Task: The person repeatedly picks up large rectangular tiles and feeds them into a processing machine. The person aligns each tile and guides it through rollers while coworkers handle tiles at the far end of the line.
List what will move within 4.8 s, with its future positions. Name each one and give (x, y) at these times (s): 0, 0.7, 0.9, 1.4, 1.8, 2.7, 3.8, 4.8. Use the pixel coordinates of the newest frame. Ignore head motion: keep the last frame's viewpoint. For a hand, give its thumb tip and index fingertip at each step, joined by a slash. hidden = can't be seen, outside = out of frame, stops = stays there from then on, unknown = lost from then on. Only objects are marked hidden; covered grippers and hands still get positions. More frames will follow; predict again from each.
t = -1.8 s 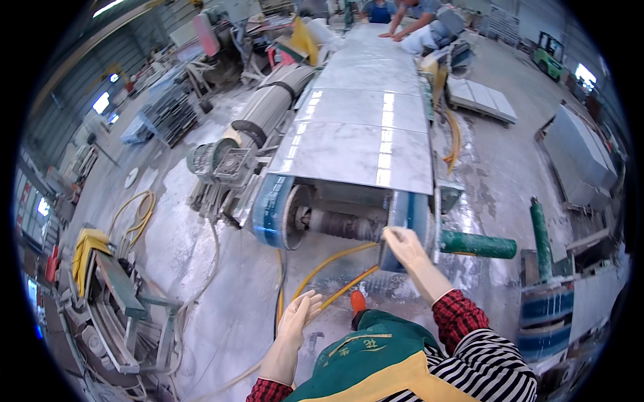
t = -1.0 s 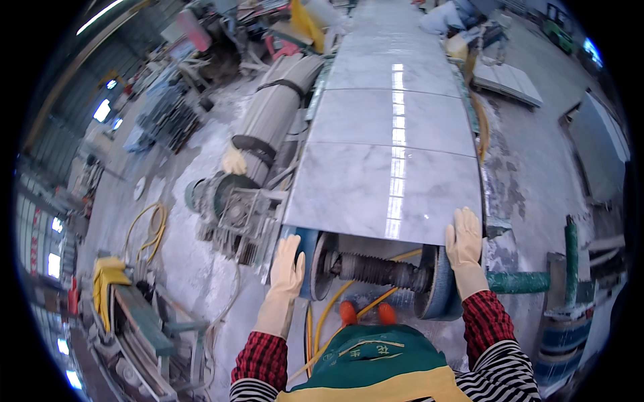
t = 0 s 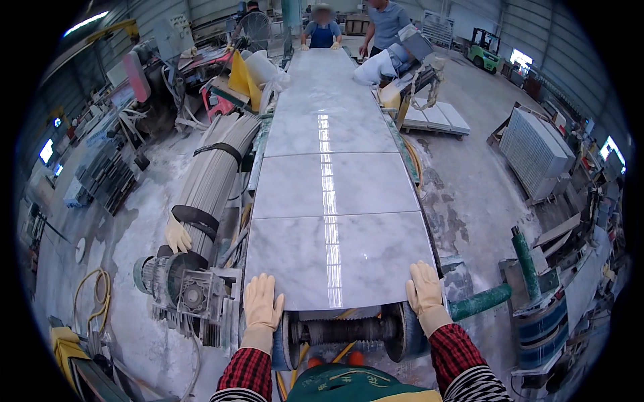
white marble tile: (339, 260) (339, 264) (341, 265) (341, 266) (342, 268) (342, 272) (341, 277) (339, 281)
left hand: (279, 298)/(269, 279) (276, 303)/(267, 283) (276, 303)/(266, 284) (276, 305)/(267, 286) (275, 306)/(266, 287) (275, 309)/(266, 291) (275, 313)/(267, 295) (275, 317)/(268, 300)
right hand: (409, 283)/(412, 267) (413, 286)/(414, 273) (412, 286)/(414, 273) (413, 289)/(414, 276) (413, 290)/(415, 277) (414, 293)/(415, 281) (414, 297)/(416, 285) (416, 302)/(417, 290)

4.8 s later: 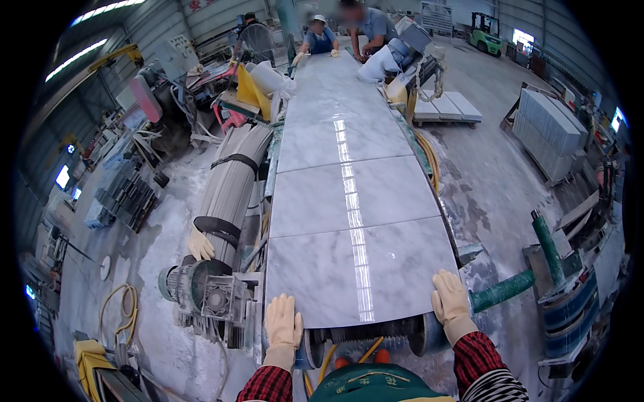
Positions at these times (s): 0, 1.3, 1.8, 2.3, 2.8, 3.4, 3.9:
white marble tile: (358, 275) (360, 281) (360, 282) (361, 285) (362, 283) (381, 287) (379, 267)
right hand: (437, 293)/(437, 280) (438, 298)/(438, 285) (438, 300)/(439, 287) (438, 302)/(440, 290) (438, 302)/(439, 289) (439, 335)/(442, 322) (431, 346)/(435, 333)

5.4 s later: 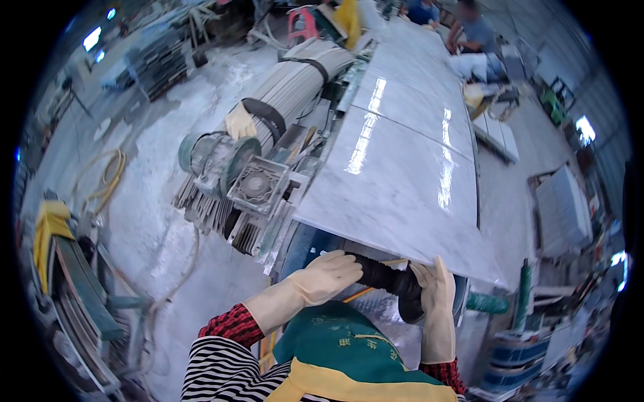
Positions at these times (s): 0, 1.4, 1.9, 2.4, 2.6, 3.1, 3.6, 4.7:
white marble tile: (394, 191) (393, 237) (376, 277) (378, 279) (390, 285) (471, 322) (477, 362) (489, 372)
left hand: (345, 286)/(360, 273) (307, 251)/(316, 252) (298, 277)/(289, 268) (366, 234)/(352, 222) (361, 233)/(348, 220) (471, 290)/(457, 284) (491, 336)/(477, 331) (478, 347)/(467, 351)
right hand: (437, 256)/(428, 251) (415, 288)/(410, 282) (380, 327)/(371, 324) (366, 318)/(357, 315) (362, 323)/(350, 325) (465, 356)/(464, 350) (490, 386)/(486, 384) outside

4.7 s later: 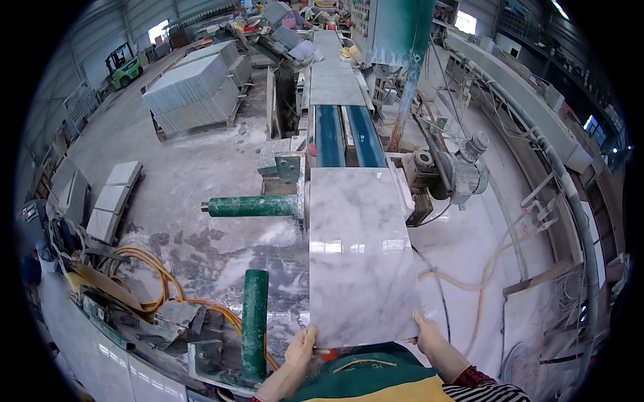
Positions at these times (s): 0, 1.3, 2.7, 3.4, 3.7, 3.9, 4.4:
white marble tile: (360, 256) (344, 158) (344, 154) (345, 151) (342, 144) stops
left hand: (313, 327)/(322, 332) (304, 196)/(310, 202) (307, 188)/(311, 196) (313, 184)/(315, 195) (300, 184)/(297, 198) (296, 201)/(294, 216) (284, 227)/(286, 240)
right hand: (415, 308)/(407, 317) (385, 189)/(384, 198) (384, 183)/(385, 194) (384, 196)/(382, 202) (395, 175)/(394, 184) (368, 166)/(370, 166) (316, 174)/(316, 161)

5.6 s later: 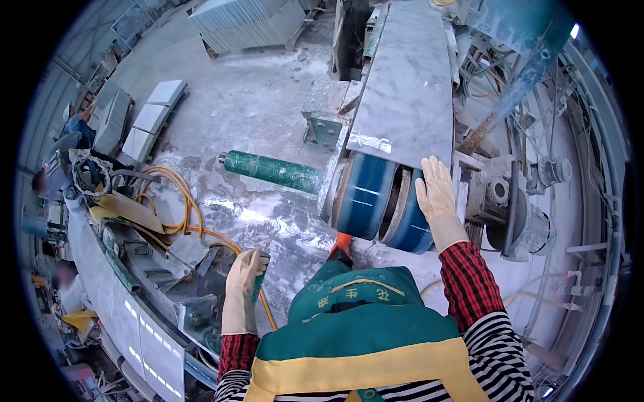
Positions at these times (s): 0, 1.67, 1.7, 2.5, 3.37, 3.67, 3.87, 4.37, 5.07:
white marble tile: (161, 364) (161, 364) (161, 364) (161, 364) (161, 364) (161, 364) (161, 364) (171, 371) (173, 371)
left hand: (257, 251)/(262, 253) (243, 284)/(250, 289) (244, 284)/(251, 290) (248, 292)/(257, 299) (219, 350)/(226, 344) (199, 372)/(204, 366) (189, 367)/(189, 359) (175, 396)/(172, 392) (162, 387)/(163, 383)
right hand: (420, 180)/(425, 160) (428, 208)/(434, 187) (429, 208)/(435, 187) (384, 129)/(389, 125) (361, 119)/(365, 116) (298, 165)/(299, 158) (234, 273)/(227, 267) (185, 346)/(172, 340) (188, 344)/(176, 336)

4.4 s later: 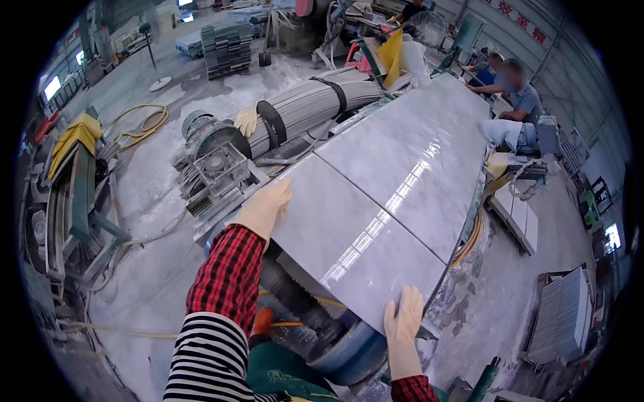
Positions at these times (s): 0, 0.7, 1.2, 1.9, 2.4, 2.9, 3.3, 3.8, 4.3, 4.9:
white marble tile: (352, 241) (350, 245) (349, 244) (355, 235) (356, 240) (342, 241) (353, 250) (341, 255) (347, 261) (346, 260)
left hand: (291, 193)/(295, 184) (305, 168)/(306, 168) (288, 190)/(289, 184) (254, 254)/(250, 264) (242, 224)/(246, 226) (273, 271)/(284, 256) (306, 168)/(298, 176) (288, 240)/(296, 229) (290, 289)/(306, 269) (296, 267)/(323, 260)
right hand: (394, 304)/(407, 289) (398, 315)/(411, 300) (395, 313)/(408, 299) (392, 328)/(404, 314) (394, 334)/(405, 320) (385, 345)/(398, 331) (380, 348)/(392, 335) (366, 340)/(378, 331) (341, 356)/(357, 346) (333, 364)/(345, 351)

